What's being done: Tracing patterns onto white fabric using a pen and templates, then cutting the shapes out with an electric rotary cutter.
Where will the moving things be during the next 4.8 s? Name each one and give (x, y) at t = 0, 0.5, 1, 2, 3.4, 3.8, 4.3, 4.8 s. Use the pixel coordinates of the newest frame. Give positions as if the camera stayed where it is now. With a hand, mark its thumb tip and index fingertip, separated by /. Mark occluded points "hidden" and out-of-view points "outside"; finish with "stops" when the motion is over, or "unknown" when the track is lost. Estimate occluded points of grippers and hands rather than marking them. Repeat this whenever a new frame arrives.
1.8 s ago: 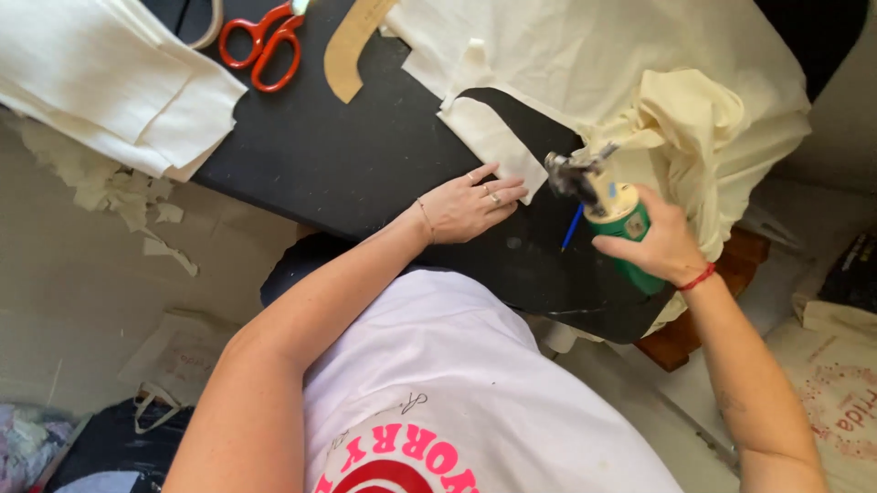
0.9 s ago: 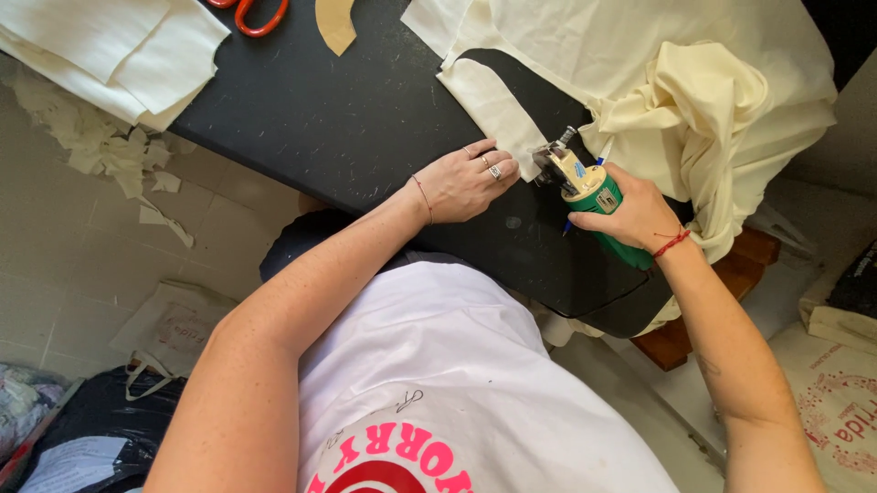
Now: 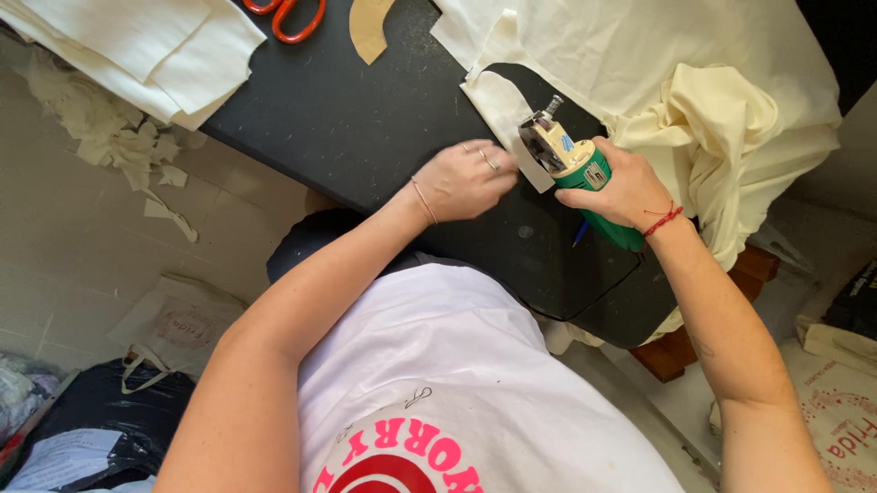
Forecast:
green electric rotary cutter: (582, 170) (577, 164) (564, 140) (553, 114) (605, 277) stops
curved white fabric strip: (507, 104) (500, 101) (493, 91) (513, 125) (525, 131) (379, 75) outside outside
left hand: (502, 180)/(512, 173) (475, 66)/(470, 85) (475, 71)/(470, 77) (471, 75)/(473, 75) (481, 125)/(471, 109) (382, 84)/(368, 62) outside outside
right hand: (557, 200)/(582, 166) (554, 189)/(571, 160) (542, 166)/(556, 131) (538, 149)/(546, 107) (577, 221)/(617, 205) (371, 105)/(358, 42) outside outside

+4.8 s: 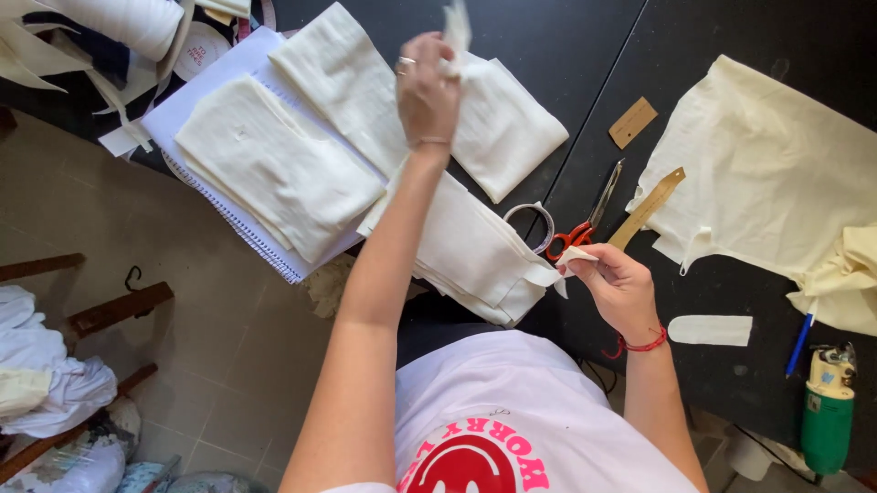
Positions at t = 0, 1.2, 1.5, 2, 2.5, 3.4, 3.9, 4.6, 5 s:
curved white fabric strip: (562, 264) (531, 219) (527, 221) (570, 222) (609, 251) (746, 299) (744, 289) (689, 216) (595, 297)
folded white fabric bundle: (466, 244) (466, 244) (466, 244) (464, 229) (512, 229) (584, 192) (527, 210) (565, 270) (565, 300)
folded white fabric with small pieces: (496, 116) (508, 117) (489, 113) (607, 191) stops
left hand: (451, 77)/(449, 59) (451, 78)/(447, 85) (398, 67)/(397, 66) (430, 188)/(426, 168) (513, 269)/(503, 262) (596, 234)/(604, 215) (521, 214)/(520, 198) (651, 355)/(646, 344) (685, 395)/(678, 384)
right hand: (574, 262)/(567, 259) (517, 192)/(523, 198) (514, 194)/(522, 203) (576, 194)/(569, 190) (620, 225)/(619, 226) (769, 276)/(769, 285) (755, 265)/(754, 271) (693, 213)/(689, 211) (571, 280)/(565, 285)

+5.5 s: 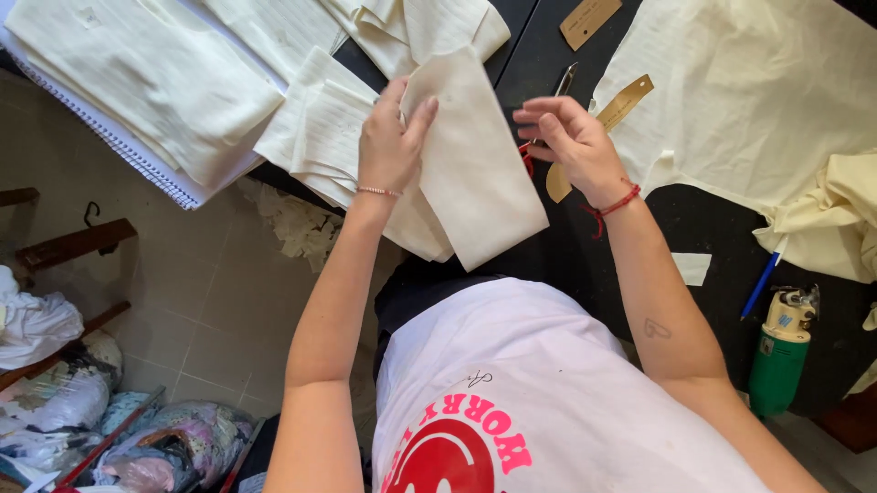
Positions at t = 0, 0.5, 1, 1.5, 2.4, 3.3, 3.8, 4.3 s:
rounded white fabric offcut: (684, 268) (684, 268) (684, 268) (680, 266) (638, 272) hidden hidden hidden
curved cardboard template: (610, 116) (610, 116) (610, 116) (610, 116) (614, 213) (220, 372) outside outside
folded white fabric bundle: (473, 157) (477, 163) (349, 158) (366, 159) stops
left hand: (447, 126)/(434, 99) (476, 138)/(458, 119) (326, 124)/(254, 93) (589, 183)/(592, 136) (590, 255)/(574, 258) (241, 349)/(232, 335) outside outside
right hand: (537, 119)/(524, 106) (490, 201)/(505, 173) (468, 202)/(461, 177) (710, 262)/(715, 250) (625, 294)/(632, 292) (241, 363)/(241, 319) outside outside

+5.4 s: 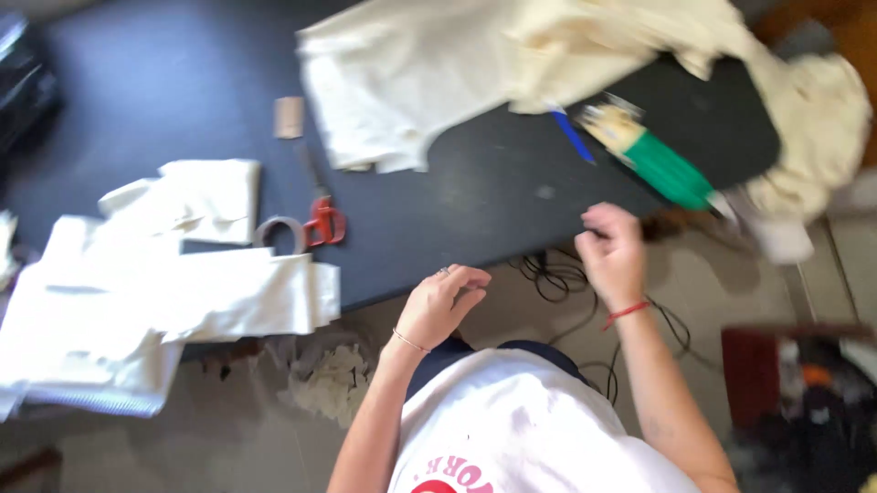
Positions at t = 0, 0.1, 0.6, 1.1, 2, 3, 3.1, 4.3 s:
green electric rotary cutter: (647, 153) (647, 153) (632, 158) (544, 151) (447, 157) (482, 192) stops
small white fabric scrap: hidden hidden (397, 138) (404, 120) (393, 185) hidden hidden hidden
left hand: (485, 293)/(486, 284) (424, 269)/(424, 258) (396, 160)/(383, 148) (413, 122)/(400, 125) (400, 207)/(390, 210) outside outside (264, 188)/(262, 191)
right hand: (591, 235)/(594, 213) (596, 187)/(608, 159) (608, 156)/(632, 146) (522, 167)/(536, 147) (445, 183)/(449, 153) (478, 222)/(483, 170) stops

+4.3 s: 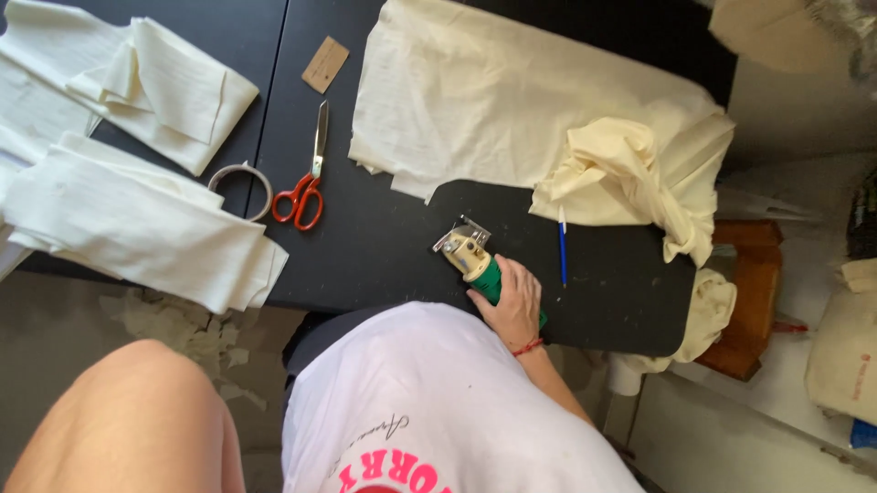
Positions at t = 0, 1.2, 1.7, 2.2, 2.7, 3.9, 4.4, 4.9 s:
large cream fabric sheet: (541, 116) (541, 116) (579, 107) outside (591, 82) (572, 141) (564, 152) (564, 153)
left hand: (278, 155)/(273, 156) (350, 51)/(346, 39) (391, 148)/(366, 151) outside (339, 2)/(338, 18) (379, 111)/(379, 113) (398, 83)/(400, 91) (378, 140)/(364, 128)
right hand: (468, 294)/(497, 256) (608, 231)/(632, 230) (699, 176)/(686, 189) unknown

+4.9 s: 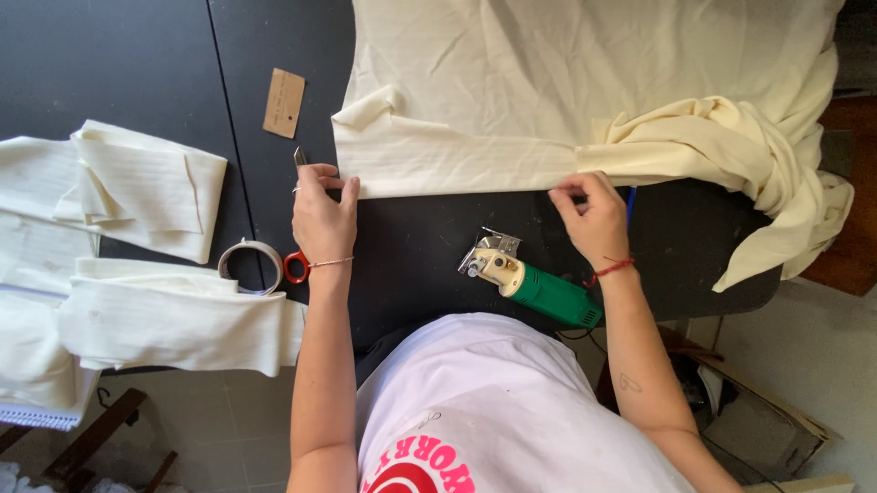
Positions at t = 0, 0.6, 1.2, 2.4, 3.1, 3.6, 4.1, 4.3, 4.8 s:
large cream fabric sheet: (589, 96) (582, 85) (581, 71) (581, 71) (581, 71) (581, 71) (581, 71) (581, 71) (574, 116)
curved cardboard template with tape: hidden hidden hidden hidden hidden (247, 193) (419, 199) (403, 192) (406, 184)
blue pen with white cap: (632, 205) (632, 205) (632, 205) (218, 345) (156, 369) (377, 294) (480, 164) (476, 157) (527, 155)
left hand: (354, 179)/(333, 172) (354, 193)/(341, 196) (382, 198)/(373, 192) outside outside (222, 228)/(220, 218) (406, 228)/(410, 223) (424, 233)/(433, 225) (349, 217)/(330, 203)
right hand: (558, 188)/(565, 183) (541, 189)/(554, 191) (567, 200)/(584, 201) (171, 354)/(181, 360) (122, 362)/(127, 358) (346, 278)/(340, 281) (460, 189)/(468, 179) (455, 178)/(461, 170) (509, 176)/(513, 166)

